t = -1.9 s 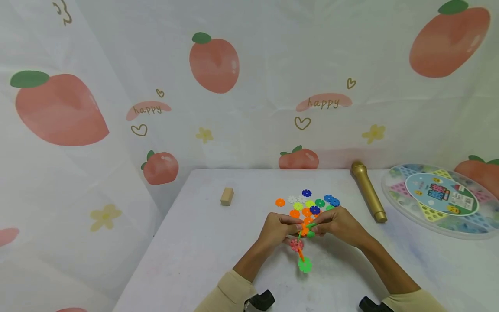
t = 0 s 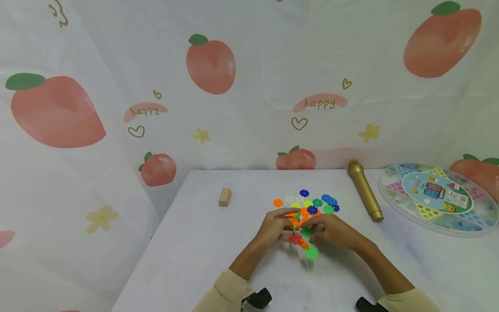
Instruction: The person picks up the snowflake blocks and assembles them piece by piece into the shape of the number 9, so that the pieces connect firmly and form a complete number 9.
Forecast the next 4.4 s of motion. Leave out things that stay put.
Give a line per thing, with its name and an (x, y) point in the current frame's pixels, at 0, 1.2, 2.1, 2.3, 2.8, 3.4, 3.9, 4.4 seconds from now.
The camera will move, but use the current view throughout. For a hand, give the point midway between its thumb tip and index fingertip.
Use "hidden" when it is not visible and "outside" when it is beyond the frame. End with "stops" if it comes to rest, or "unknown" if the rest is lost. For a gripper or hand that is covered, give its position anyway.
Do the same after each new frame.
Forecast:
multicolored snowflake block chain: (298, 238) (292, 242) (289, 241) stops
green snowflake block: (307, 233) (316, 234) (315, 225) stops
right hand: (303, 238) (310, 240) (311, 225) (312, 222) stops

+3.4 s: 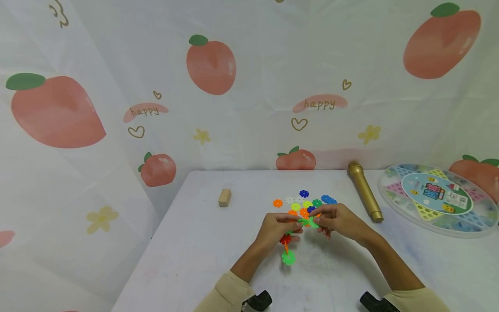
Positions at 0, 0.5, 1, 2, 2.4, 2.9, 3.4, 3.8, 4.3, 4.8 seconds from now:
multicolored snowflake block chain: (287, 240) (287, 240) (287, 240) (287, 241) (288, 242) (288, 243) (293, 243) (300, 245) (302, 249) (301, 252)
green snowflake block: (313, 223) (313, 222) (313, 222) (310, 223) (310, 224) (309, 225) (304, 218) (306, 220) (305, 224) (305, 227)

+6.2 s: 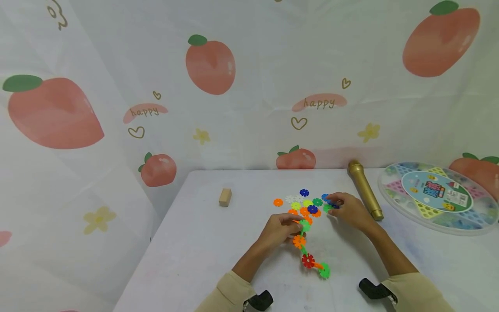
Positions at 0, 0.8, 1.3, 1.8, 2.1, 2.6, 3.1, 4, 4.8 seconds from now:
green snowflake block: (327, 209) (328, 211) (328, 210) (322, 216) (318, 218) (311, 219) (309, 220) stops
right hand: (326, 208) (327, 211) (327, 214) (322, 218) (317, 221) (312, 222) (311, 223) (311, 227) (311, 228)

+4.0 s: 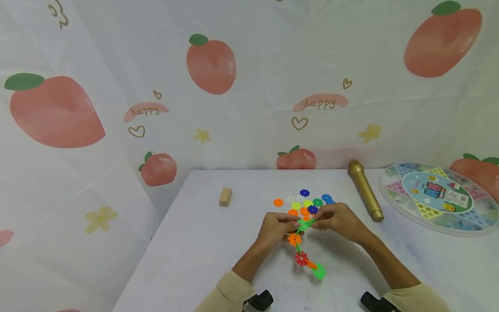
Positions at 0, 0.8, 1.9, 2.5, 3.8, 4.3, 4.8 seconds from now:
green snowflake block: (302, 225) (302, 226) (301, 227) (304, 228) (295, 237) stops
green snowflake block: (310, 223) (309, 223) (308, 224) (309, 223) (304, 224) (299, 222) (300, 222)
right hand: (311, 227) (311, 228) (311, 228) (310, 227) (313, 220) (328, 208) (331, 207)

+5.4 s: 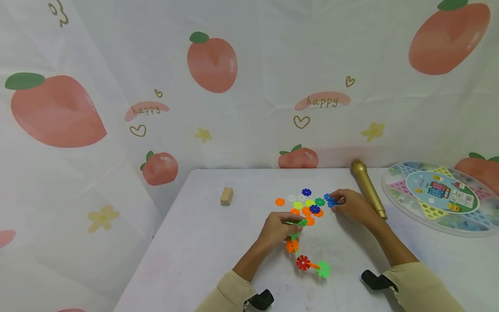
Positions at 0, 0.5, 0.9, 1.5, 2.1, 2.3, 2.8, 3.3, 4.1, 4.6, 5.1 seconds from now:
light blue snowflake block: (331, 203) (335, 204) (333, 206) (319, 215) (314, 219) (314, 218) (313, 220) stops
right hand: (330, 205) (331, 209) (330, 209) (317, 215) (313, 217) (313, 216) (311, 219) stops

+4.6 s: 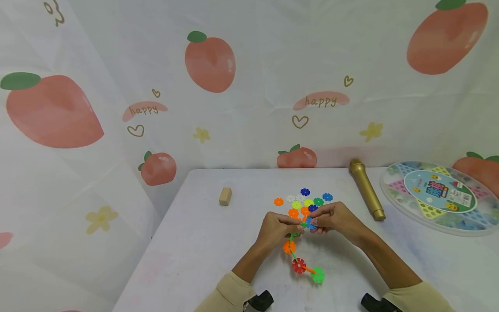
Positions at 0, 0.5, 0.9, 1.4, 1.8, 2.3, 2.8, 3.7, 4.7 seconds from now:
right hand: (309, 221) (308, 221) (310, 219) (311, 218) (308, 222) (315, 215) (327, 206) (333, 213) (336, 222)

